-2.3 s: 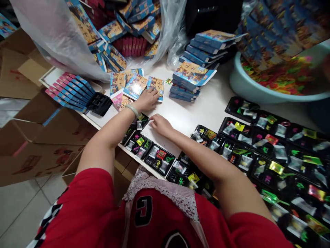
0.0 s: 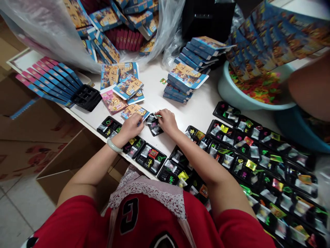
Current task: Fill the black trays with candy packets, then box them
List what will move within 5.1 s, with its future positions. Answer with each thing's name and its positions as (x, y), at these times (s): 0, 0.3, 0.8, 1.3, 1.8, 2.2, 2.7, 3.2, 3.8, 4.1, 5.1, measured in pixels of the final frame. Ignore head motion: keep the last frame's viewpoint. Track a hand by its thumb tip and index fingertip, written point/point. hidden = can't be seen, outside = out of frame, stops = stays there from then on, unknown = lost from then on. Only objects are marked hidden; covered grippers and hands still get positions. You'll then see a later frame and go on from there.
blue cartoon box: (135, 112) (135, 112) (135, 110) (142, 113) (144, 111) (146, 111) (147, 112) (149, 114) (176, 70) (184, 73) (190, 72)
blue cartoon box: (128, 87) (128, 87) (128, 87) (128, 87) (128, 87) (128, 87) (128, 87) (128, 87) (128, 87) (128, 87) (157, 111)
black candy tray: (155, 124) (155, 121) (156, 117) (155, 125) (157, 124) (159, 123) (164, 123) (165, 123) hidden hidden hidden
black candy tray: (196, 136) (196, 136) (196, 136) (196, 136) (196, 136) (196, 136) (196, 136) (196, 136) (196, 136) (196, 136) (185, 126)
left hand: (141, 123)/(141, 124) (142, 122)/(142, 123) (142, 118)/(141, 118) (149, 121)/(144, 121) (152, 121)/(149, 120) (154, 121)/(151, 120) (156, 121)/(153, 120) (162, 122)/(159, 121) (190, 91)/(189, 93) (201, 86)/(201, 84) (158, 126)/(158, 126)
right hand: (157, 118)/(153, 116) (149, 132)/(149, 119) (154, 127)/(151, 116) (157, 135)/(148, 127) (156, 134)/(149, 126) (155, 133)/(151, 124) (155, 128)/(152, 126) (168, 129)/(163, 127) (185, 94)/(182, 87) (200, 85)/(199, 81) (183, 118)/(179, 113)

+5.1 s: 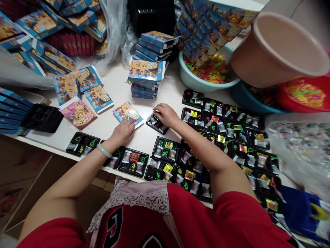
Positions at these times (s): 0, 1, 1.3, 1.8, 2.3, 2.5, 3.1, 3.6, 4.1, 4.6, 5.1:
blue cartoon box: (128, 114) (128, 114) (128, 116) (129, 116) (135, 119) (133, 118) (135, 119) (136, 116) (147, 60) (150, 61) (150, 61)
black candy tray: (157, 123) (147, 125) (145, 123) (147, 121) (151, 125) (149, 123) (150, 124) hidden hidden hidden hidden
left hand: (134, 129)/(135, 129) (134, 117)/(131, 118) (139, 119)/(135, 121) (140, 118)/(137, 120) (147, 120)/(146, 123) (148, 120)/(146, 122) (149, 121)/(147, 123) (149, 120)/(148, 123) (161, 68)/(154, 72) (138, 72)/(138, 81) (122, 98)/(120, 95)
right hand: (156, 115)/(152, 111) (149, 134)/(140, 126) (144, 131)/(138, 124) (144, 132)/(139, 126) (151, 128)/(149, 127) (151, 126)/(147, 126) (152, 129)/(150, 124) (147, 123)/(144, 120) (162, 77)/(162, 71) (160, 70)/(162, 66) (167, 64)/(172, 59)

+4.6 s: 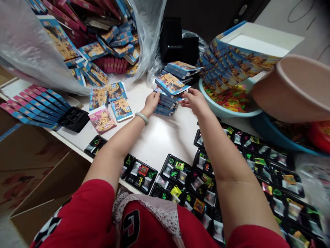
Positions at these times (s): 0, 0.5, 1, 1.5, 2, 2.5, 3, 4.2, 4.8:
blue cartoon box: (121, 109) (121, 109) (129, 111) (146, 134) (147, 135) (149, 137) (149, 136) (153, 138) (176, 82)
black candy tray: (176, 169) (176, 169) (176, 169) (169, 154) (168, 147) (164, 147) (165, 144) (166, 146) hidden
left hand: (160, 91)/(159, 98) (142, 110)/(141, 108) (135, 124)/(135, 123) (155, 147)/(153, 149) (154, 140)/(151, 141) (159, 142)/(154, 143) (158, 140)/(156, 141) (164, 140)/(164, 143) (183, 95)/(182, 93)
right hand: (181, 92)/(183, 89) (189, 88)/(193, 83) (175, 158)/(170, 155) (166, 151)/(163, 142) (166, 158)/(159, 147) (161, 155)/(155, 145) (158, 153)/(156, 145) (165, 147)/(159, 142) unknown

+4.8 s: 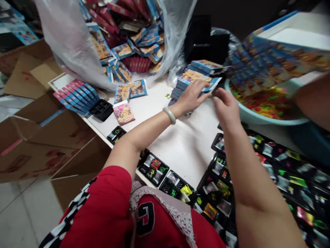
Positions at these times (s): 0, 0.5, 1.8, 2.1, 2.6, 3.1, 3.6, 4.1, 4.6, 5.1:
pink cartoon box: (124, 113) (124, 113) (144, 118) (148, 122) (156, 126) (157, 126) (157, 126) (157, 126) (157, 126) (164, 130)
black candy tray: (135, 152) (134, 153) (168, 134) (168, 133) (168, 135) (171, 137) (173, 137) (174, 138) (174, 138) (177, 139)
left hand: (204, 94)/(204, 91) (125, 118)/(118, 113) (149, 130)/(150, 128) (149, 126)/(147, 127) (159, 132)/(157, 133) (164, 134)/(161, 135) (165, 135)/(161, 136) (164, 135)/(162, 135) (165, 135)/(162, 135) (174, 140)/(170, 140)

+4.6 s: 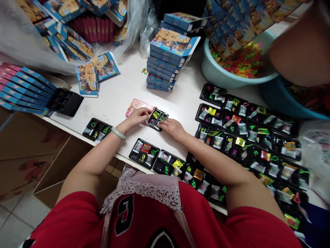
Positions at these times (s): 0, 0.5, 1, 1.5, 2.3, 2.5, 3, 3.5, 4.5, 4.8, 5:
pink cartoon box: (138, 110) (146, 113) (146, 111) (146, 112) (149, 86) (172, 25) (176, 36) stops
blue cartoon box: (87, 79) (87, 79) (87, 79) (87, 79) (87, 79) (87, 79) (84, 81) (107, 91) (119, 108) (122, 107) (123, 107)
black candy tray: (144, 153) (144, 153) (144, 153) (144, 153) (144, 153) (144, 153) (144, 153) (144, 155) (137, 137) (140, 132) (141, 131)
left hand: (149, 117)/(146, 118) (159, 121)/(155, 121) (153, 117)/(149, 118) (150, 118)/(146, 119) (164, 95)/(161, 99) (193, 39)/(190, 47) (116, 76)/(105, 69) (123, 105)/(110, 92) (119, 122)/(121, 114) (125, 120)/(127, 119) (129, 118)/(129, 121)
right hand: (161, 125)/(157, 126) (166, 124)/(162, 116) (170, 117)/(167, 118) (158, 116)/(153, 117) (163, 108)/(158, 95) (180, 60)/(177, 45) (172, 108)/(170, 102) (146, 145)/(140, 141) (142, 147)/(134, 134) (142, 144)/(137, 129) (141, 140)/(138, 125)

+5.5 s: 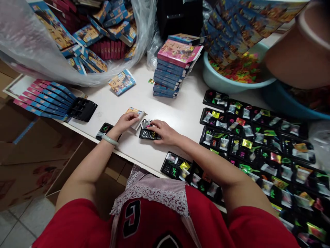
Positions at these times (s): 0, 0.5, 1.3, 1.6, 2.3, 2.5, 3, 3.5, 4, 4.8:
blue cartoon box: (135, 117) (139, 119) (140, 119) (140, 119) (140, 119) (140, 119) (140, 119) (142, 120) (147, 121) (153, 102)
black candy tray: (150, 130) (152, 127) (154, 126) (154, 127) (156, 129) (157, 128) (157, 129) (160, 129) (160, 130) hidden
left hand: (140, 119)/(137, 120) (148, 121)/(144, 122) (150, 122)/(147, 123) (151, 122)/(148, 123) (151, 122)/(147, 122) (151, 122)/(147, 123) (152, 122)/(148, 123) (154, 123)/(152, 124) (160, 125)/(158, 126) (168, 106)/(167, 110)
right hand: (153, 141)/(145, 129) (152, 137)/(148, 127) (151, 135)/(150, 125) (153, 138)/(149, 125) (154, 123)/(153, 125) (155, 125)/(153, 128) (152, 128)/(151, 132) (160, 139)/(157, 136) (160, 133)/(158, 131) (165, 116)/(161, 107)

